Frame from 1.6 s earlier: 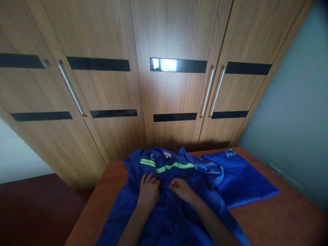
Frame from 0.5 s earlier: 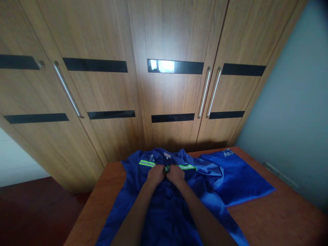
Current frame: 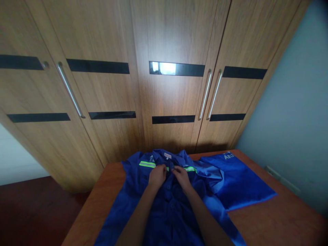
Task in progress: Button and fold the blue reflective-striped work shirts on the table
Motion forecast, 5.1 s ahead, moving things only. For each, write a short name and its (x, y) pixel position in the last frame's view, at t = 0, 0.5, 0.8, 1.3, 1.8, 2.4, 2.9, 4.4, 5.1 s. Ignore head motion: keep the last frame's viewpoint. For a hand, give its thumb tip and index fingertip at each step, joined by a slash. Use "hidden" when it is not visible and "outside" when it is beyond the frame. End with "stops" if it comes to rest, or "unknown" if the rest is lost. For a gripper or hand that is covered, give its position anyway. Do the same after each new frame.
blue work shirt with reflective stripes: (168, 202) (168, 202) (168, 201) (168, 201) (167, 201) (169, 202) (168, 202) (167, 194) (164, 192)
left hand: (166, 171)/(166, 171) (166, 173)/(168, 172) (166, 173)/(169, 172) (168, 172)/(169, 173) (165, 172)/(167, 173) (168, 174)/(168, 175) (164, 174)/(165, 173) (154, 137)/(153, 137) (146, 130)/(145, 132)
right hand: (172, 169)/(171, 172) (173, 172)/(171, 172) (171, 174)/(169, 174) (168, 179)/(166, 172) (170, 176)/(167, 173) (173, 172)/(171, 175) (173, 172)/(171, 174) (187, 134)/(186, 133) (180, 133)/(179, 132)

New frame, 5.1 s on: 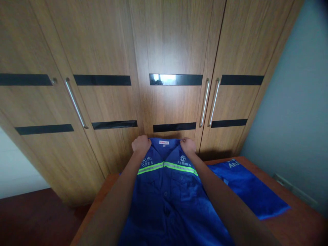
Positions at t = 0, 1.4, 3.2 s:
left hand: (148, 140)/(147, 141) (134, 172)/(131, 173) unknown
right hand: (182, 141)/(181, 141) (202, 164)/(203, 163) unknown

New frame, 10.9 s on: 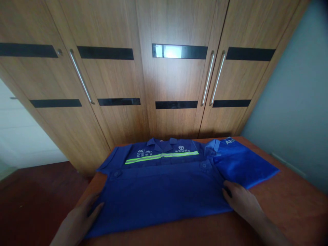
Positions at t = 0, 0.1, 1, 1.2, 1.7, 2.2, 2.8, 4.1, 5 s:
blue work shirt with reflective stripes: (163, 186) (163, 186) (161, 185) (162, 185) (162, 185) (158, 186) (157, 184) (155, 178) (156, 181)
right hand: (224, 189)/(224, 191) (222, 186)/(225, 191) (210, 166)/(211, 167) (212, 171)/(211, 164) (179, 195)/(175, 179) (173, 209)/(169, 188) (220, 172)/(214, 169) (208, 146)/(206, 147) (188, 177)/(185, 165)

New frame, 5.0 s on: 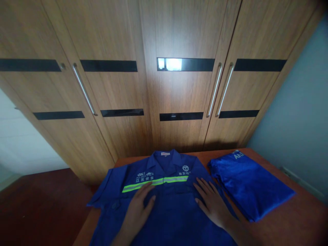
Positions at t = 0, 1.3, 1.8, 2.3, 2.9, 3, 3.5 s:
left hand: (152, 196)/(153, 188) (106, 182)/(107, 185) (142, 206)/(138, 192) (144, 200)/(141, 185) (146, 193)/(142, 181) (145, 187)/(142, 175) (145, 176)/(140, 167)

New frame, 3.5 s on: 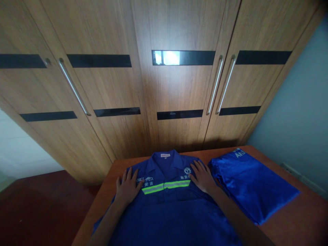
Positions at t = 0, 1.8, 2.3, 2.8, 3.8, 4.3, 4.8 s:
blue work shirt with reflective stripes: (166, 208) (166, 202) (167, 213) (170, 245) (164, 215) (164, 214) (163, 218)
left hand: (143, 179)/(138, 169) (136, 165)/(135, 167) (119, 185)/(121, 182) outside (153, 225)/(156, 208) outside/(158, 239) outside/(154, 237)
right hand: (190, 174)/(191, 164) (190, 157)/(191, 159) (209, 171)/(204, 170) outside/(225, 240) (187, 211)/(182, 197) (193, 238)/(183, 231) (198, 233)/(185, 227)

